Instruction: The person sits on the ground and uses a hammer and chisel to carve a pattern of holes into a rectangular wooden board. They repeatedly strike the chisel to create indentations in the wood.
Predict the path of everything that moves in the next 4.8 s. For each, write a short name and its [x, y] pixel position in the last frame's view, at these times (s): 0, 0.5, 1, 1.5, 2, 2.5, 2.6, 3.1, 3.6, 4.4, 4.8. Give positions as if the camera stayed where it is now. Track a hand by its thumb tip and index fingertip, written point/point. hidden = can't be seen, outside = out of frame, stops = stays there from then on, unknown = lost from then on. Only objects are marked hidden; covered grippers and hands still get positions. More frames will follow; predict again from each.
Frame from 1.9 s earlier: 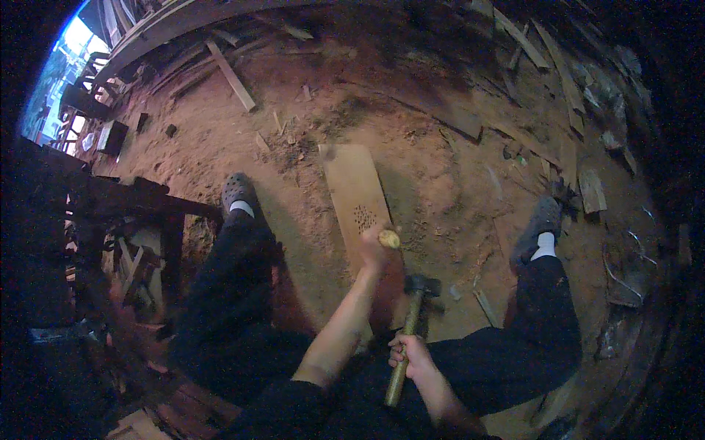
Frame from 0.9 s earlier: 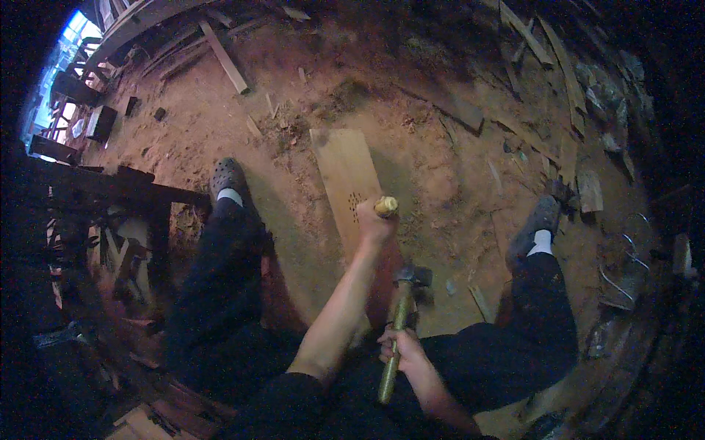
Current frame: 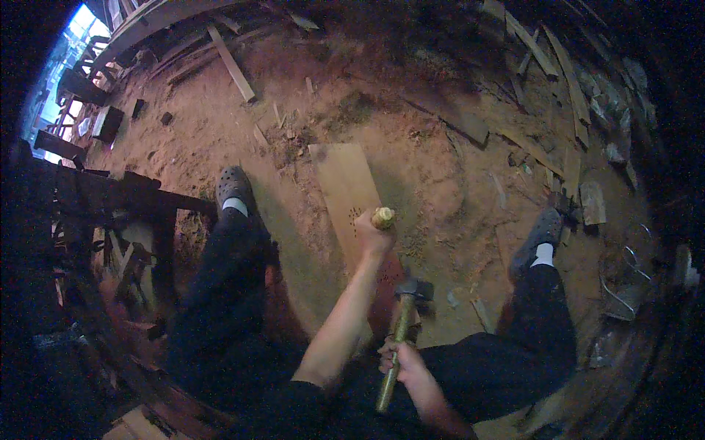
chisel with yellow wooden handle: [381, 219] [387, 230] [393, 258] [381, 223] [453, 252] [317, 229] [325, 232] [342, 239] [346, 240] [352, 242] [358, 240]
hammer with wooden handle: [402, 329] [402, 327] [402, 328] [402, 327] [397, 342] [403, 329] stops
left hand: [392, 218]/[388, 226] [395, 224]/[392, 229] [396, 231]/[391, 233] [393, 217]/[387, 226] [458, 241]/[450, 232] [343, 219]/[328, 222] [350, 226]/[335, 227] [370, 234]/[354, 239] [374, 235]/[357, 242] [380, 237]/[362, 245] [384, 236]/[367, 245]

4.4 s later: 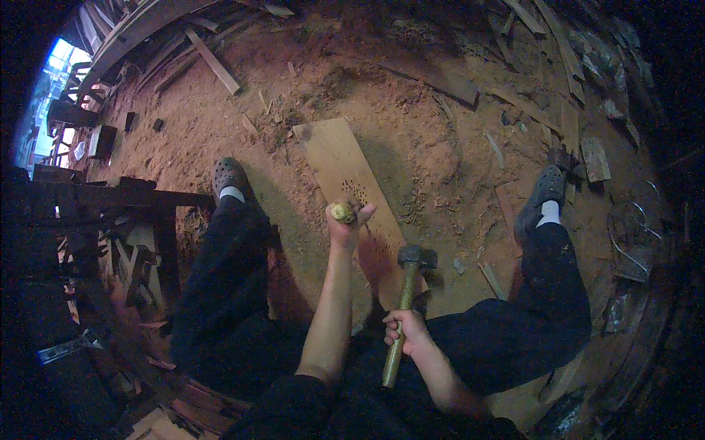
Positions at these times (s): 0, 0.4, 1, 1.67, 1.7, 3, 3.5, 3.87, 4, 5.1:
chisel with yellow wooden handle: [344, 213] [350, 211] [369, 215] [366, 216] [368, 215] stops
hammer with wooden handle: [405, 300] [409, 298] [431, 262] [499, 269] [514, 275] [437, 258] [477, 248] [424, 255] [489, 258] [498, 282]
left hand: [372, 205]/[354, 215] [376, 204]/[360, 215] [386, 210]/[374, 215] [387, 210]/[375, 215] [387, 210]/[377, 216] [388, 210]/[376, 217] [389, 221]/[376, 227] [384, 198]/[371, 207] [387, 209]/[373, 218] [387, 209]/[374, 217]
right hand: [387, 319]/[395, 318] [391, 315]/[399, 311] [420, 302]/[431, 286] [436, 310]/[462, 280] [438, 310]/[463, 283] [432, 303]/[450, 279] [437, 314]/[455, 293] [412, 292]/[426, 278] [439, 306]/[453, 289] [426, 305]/[442, 291]

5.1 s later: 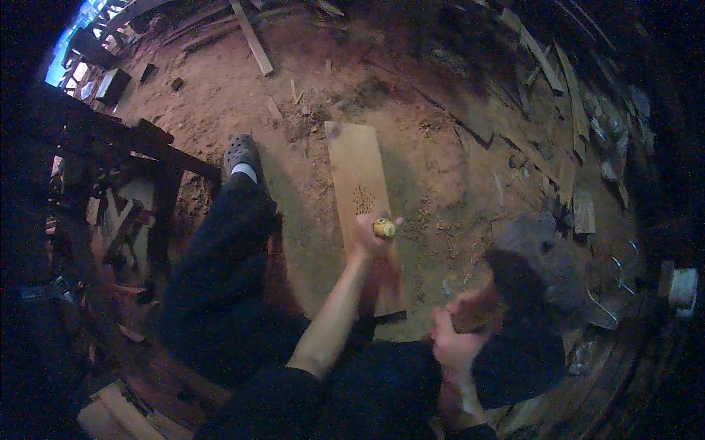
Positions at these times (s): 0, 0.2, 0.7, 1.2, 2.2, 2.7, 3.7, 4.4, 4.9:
chisel with yellow wooden handle: [382, 228] [374, 228] [372, 227] [375, 226] [378, 246] [374, 198] [430, 260] [329, 198] [339, 187]
hammer with wooden handle: [498, 299] [416, 268] [408, 273] [415, 300] [397, 311] [393, 311] [390, 321] [394, 310] [396, 308]
left hand: [400, 221]/[386, 226] [398, 223]/[384, 228] [390, 222]/[380, 226] [395, 220]/[380, 226] [393, 232]/[382, 238] [395, 200]/[379, 208] [438, 228]/[422, 237] [338, 202]/[323, 208] [349, 193]/[339, 195]
right hand: [431, 312]/[445, 302] [408, 304]/[422, 298] [405, 306]/[414, 299] [401, 329]/[407, 321] [380, 330]/[388, 326] stops

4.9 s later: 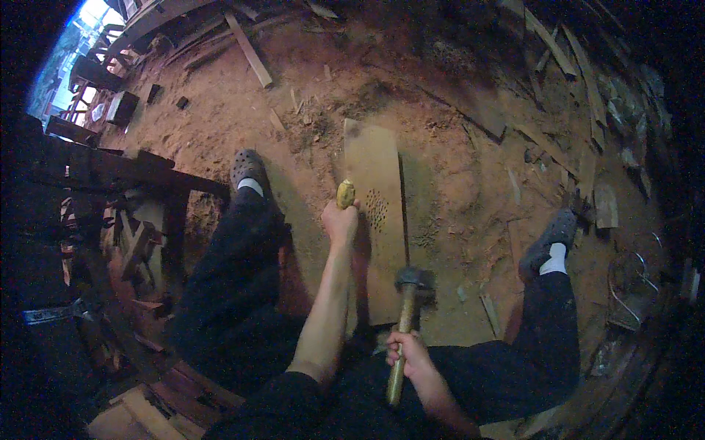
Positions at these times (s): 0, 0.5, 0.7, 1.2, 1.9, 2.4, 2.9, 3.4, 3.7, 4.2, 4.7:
chisel with yellow wooden handle: [345, 197] [420, 240] [428, 249] [419, 246] [410, 239] [403, 232] [406, 233] [402, 233] [403, 232] [406, 233] [409, 237]
hammer with wooden handle: [405, 319] [402, 323] [401, 322] [404, 322] [413, 317] [450, 285] [500, 331] [448, 288] [520, 326] [499, 321] [467, 304]
left hand: [355, 202]/[345, 205] [434, 235]/[414, 229] [449, 250]/[425, 241] [438, 245]/[412, 242] [431, 234]/[407, 237] [424, 227]/[402, 233] [425, 225]/[402, 233] [421, 224]/[401, 232] [418, 224]/[400, 232] [418, 230]/[406, 232] [424, 231]/[407, 236]
right hand: [388, 340]/[395, 336] [386, 343]/[393, 334] [386, 343]/[393, 333] [387, 343]/[394, 334] [400, 339]/[408, 331] [435, 321]/[449, 310] [433, 330]/[456, 321] [434, 321]/[452, 308] [444, 331]/[462, 318] [434, 330]/[452, 318] [432, 329]/[445, 320]

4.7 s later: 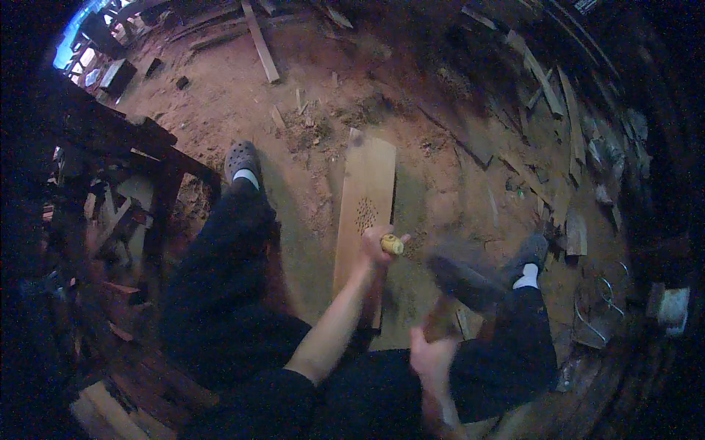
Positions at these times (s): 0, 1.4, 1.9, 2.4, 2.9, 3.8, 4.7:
chisel with yellow wooden handle: [390, 243] [366, 239] [369, 238] [367, 249] [372, 200] [362, 228] [336, 173]
hammer with wooden handle: [449, 305] [396, 315] [376, 327] [379, 330] [377, 326] [376, 326] [374, 321]
left hand: [404, 238]/[387, 242] [388, 232]/[369, 237] [391, 230]/[371, 237] [386, 239]/[372, 244] [392, 206]/[376, 213] [381, 220]/[368, 230] [383, 173]/[361, 175]
right hand: [416, 328]/[429, 319] [380, 345]/[387, 338] [363, 349]/[369, 341] [364, 347]/[369, 338] stops

